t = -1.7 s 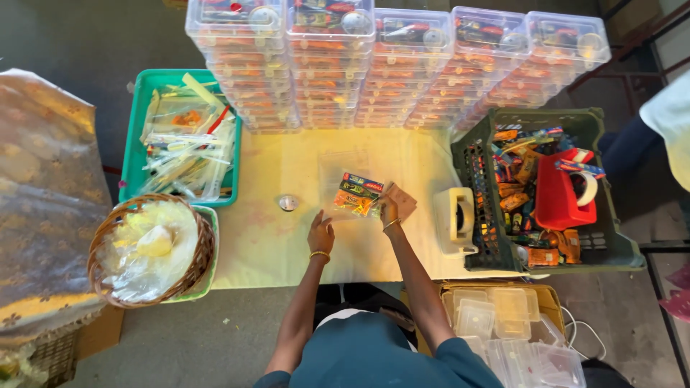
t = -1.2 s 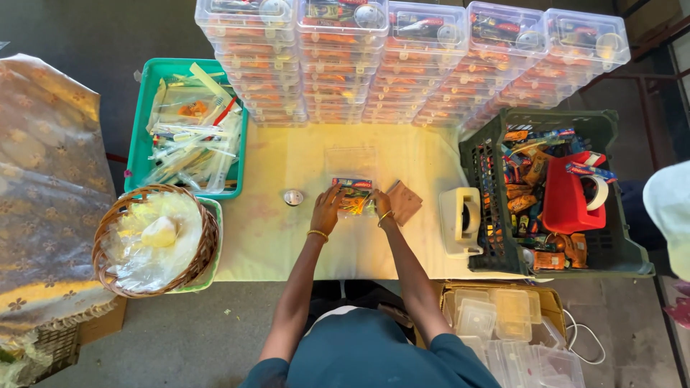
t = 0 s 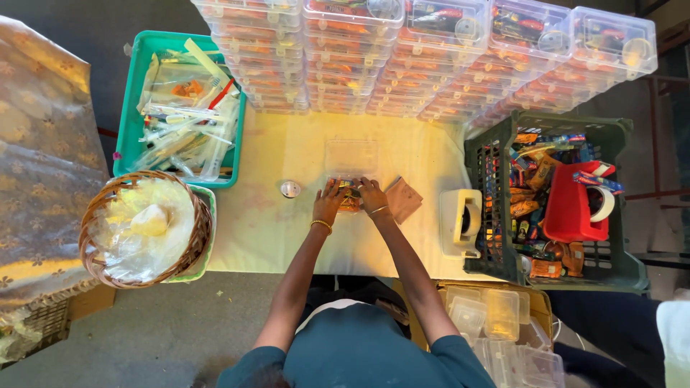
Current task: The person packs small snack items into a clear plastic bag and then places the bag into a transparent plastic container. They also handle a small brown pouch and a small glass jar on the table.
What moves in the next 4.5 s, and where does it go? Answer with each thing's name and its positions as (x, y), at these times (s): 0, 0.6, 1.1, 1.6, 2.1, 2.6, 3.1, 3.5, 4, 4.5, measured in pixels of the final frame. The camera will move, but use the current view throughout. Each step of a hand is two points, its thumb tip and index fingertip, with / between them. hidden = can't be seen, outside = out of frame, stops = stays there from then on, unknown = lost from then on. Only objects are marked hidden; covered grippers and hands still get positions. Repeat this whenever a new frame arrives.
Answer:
small round silver tin: (289, 189) (289, 189) (289, 189) (289, 189) (307, 196) (331, 193) (354, 191) (372, 190) (377, 192) (376, 201)
left hand: (336, 198)/(348, 185) (336, 201)/(345, 186) (343, 214)/(347, 185) (337, 206)/(337, 183) (315, 193)/(311, 177) (372, 209)/(379, 190) (385, 223)/(377, 187) (377, 228)/(378, 191) (368, 226)/(378, 193) (368, 222)/(379, 199)
right hand: (362, 208)/(354, 178) (359, 206)/(353, 181) (353, 213)/(357, 182) (352, 215)/(359, 184) (379, 190)/(385, 188) (386, 188)/(381, 191) (378, 195)/(381, 187) (379, 193)/(383, 188) (379, 196)/(383, 192) (391, 159)/(391, 167)

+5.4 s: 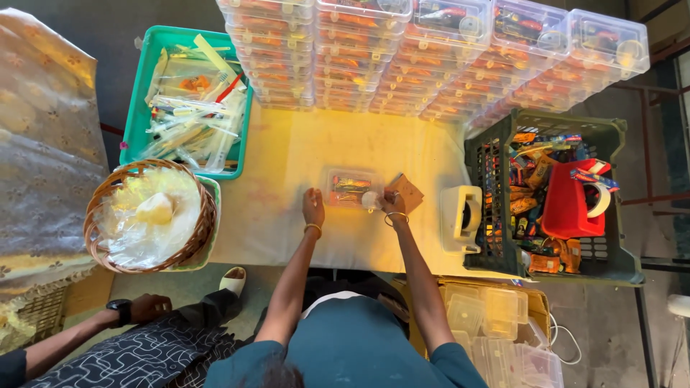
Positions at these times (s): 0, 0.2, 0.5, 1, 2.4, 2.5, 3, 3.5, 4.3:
clear plastic box with packets: (351, 189) (352, 187) (352, 186) (351, 187) (348, 186) (348, 186) (347, 182) (345, 183) (425, 125)
small round silver tin: (370, 199) (371, 199) (370, 197) (369, 198) (364, 196) (364, 196) (365, 191) (362, 191) (443, 142)
left hand: (318, 188)/(311, 186) (327, 189)/(316, 184) (330, 195)/(323, 189) (327, 195)/(321, 190) (327, 191)/(319, 186) (328, 193)/(320, 187) (326, 196)/(318, 187) (323, 197)/(314, 188) (324, 202)/(328, 202)
right hand: (378, 195)/(383, 189) (376, 197)/(385, 190) (377, 198)/(382, 193) (377, 200)/(383, 197) (364, 205)/(377, 193) (365, 203)/(377, 194) (374, 197)/(377, 196) (370, 195)/(373, 197) (455, 154)/(456, 152)

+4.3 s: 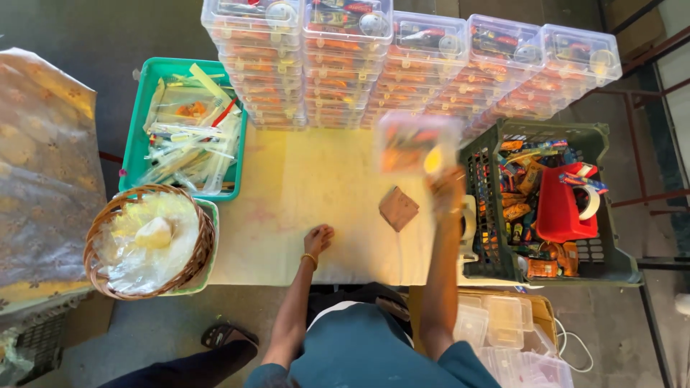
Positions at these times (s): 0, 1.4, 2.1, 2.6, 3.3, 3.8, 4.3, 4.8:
clear plastic box with packets: (416, 145) (457, 28) stops
small round silver tin: (434, 161) (481, 36) stops
small blue packet: hidden hidden hidden hidden hidden hidden (550, 157) (366, 202)
orange packet: hidden hidden hidden hidden hidden hidden (539, 182) (377, 208)
right hand: (448, 171)/(449, 169) (468, 52)/(477, 55) (516, 178)/(520, 178) (495, 207)/(516, 210) (478, 202)/(488, 198) (482, 196)/(488, 194) (516, 176)/(539, 175) (363, 218)/(374, 205)

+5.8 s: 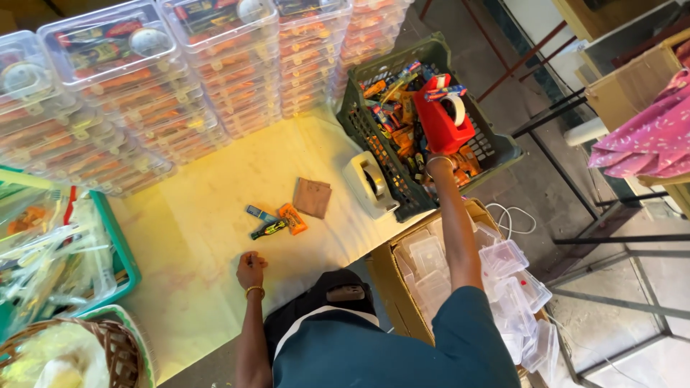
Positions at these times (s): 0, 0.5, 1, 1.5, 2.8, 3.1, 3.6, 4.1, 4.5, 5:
brown cloth: (312, 197) (312, 197) (312, 197) (312, 197) (315, 189) (311, 191) (311, 181) (238, 214) (241, 223) (258, 227)
black and yellow tube: (270, 228) (270, 228) (270, 228) (270, 228) (226, 207) (264, 203) (264, 215) hidden hidden hidden
small round silver tin: hidden hidden hidden (378, 164) (283, 196) stops
left hand: (254, 252)/(256, 252) (254, 256)/(257, 254) (259, 254)/(261, 252) (258, 247)/(253, 243) (229, 216)/(224, 220) (266, 212)/(260, 214) (263, 229)/(263, 228) (245, 217)/(256, 219) (244, 216)/(256, 224) (246, 221)/(246, 217)
right hand: (425, 158)/(429, 156) (432, 171)/(436, 169) (441, 188)/(435, 183) (391, 153)/(388, 151) (318, 198)/(331, 192) (321, 195)/(337, 181) (312, 194)/(316, 188) (249, 221)/(244, 211) (242, 226)/(243, 215) (248, 212)/(255, 212)

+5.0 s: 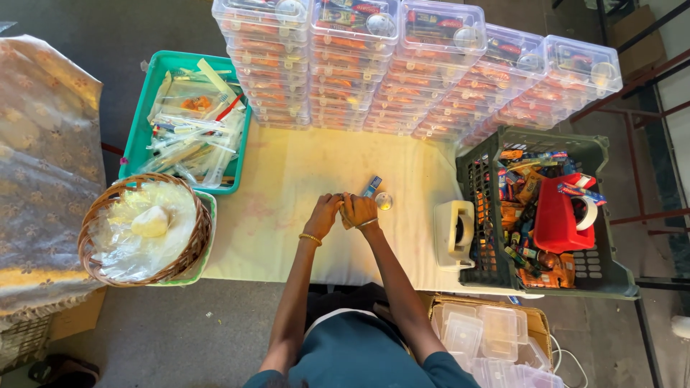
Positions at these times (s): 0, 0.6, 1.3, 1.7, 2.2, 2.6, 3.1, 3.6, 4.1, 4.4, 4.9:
brown cloth: (346, 213) (344, 215) (338, 201) (337, 210) (341, 193) (351, 203) (348, 197) (338, 194) (346, 193) stops
black and yellow tube: hidden (333, 196) (320, 190) (329, 186) (321, 184) (331, 186) (330, 183) (332, 192) (334, 200) (331, 198) (332, 192)
left hand: (341, 202)/(342, 199) (341, 196)/(340, 191) (318, 187)/(321, 188) (324, 183)/(330, 178) (315, 183)/(322, 180) (322, 183)/(326, 173) (332, 186)/(334, 178) (335, 190)/(334, 202) (339, 199)/(334, 197) (331, 188)/(330, 191) (324, 185)/(326, 180)
right hand: (344, 197)/(348, 200) (348, 195)/(347, 191) (332, 199)/(336, 188) (343, 192)/(337, 194) (338, 198)/(341, 187) (355, 191)/(346, 191) (348, 197)/(350, 190) (341, 199)/(344, 190) (344, 193)/(350, 195) (344, 191)/(346, 190) (346, 188)/(350, 185)

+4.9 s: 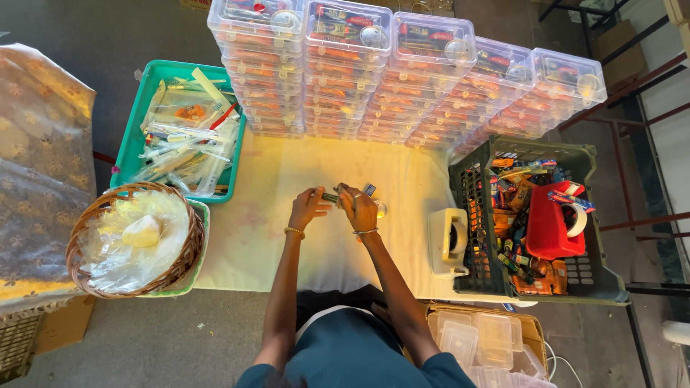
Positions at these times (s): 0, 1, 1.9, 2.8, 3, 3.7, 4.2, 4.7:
brown cloth: (344, 195) (354, 181) (345, 199) (345, 218) (350, 203) (344, 203) (356, 193) (356, 190)
left hand: (321, 190)/(323, 185) (324, 190)/(330, 196) (334, 194)/(333, 185) (331, 209)/(341, 200) (335, 205)/(338, 196) (334, 191)/(336, 182) (343, 200)/(339, 191) (337, 196)/(335, 194)
right hand: (343, 193)/(346, 189) (357, 188)/(361, 174) (344, 193)/(344, 188) (351, 193)/(347, 204) (360, 188)/(354, 194) (348, 197)/(346, 192) (361, 190)/(357, 188) (357, 194)/(356, 184)

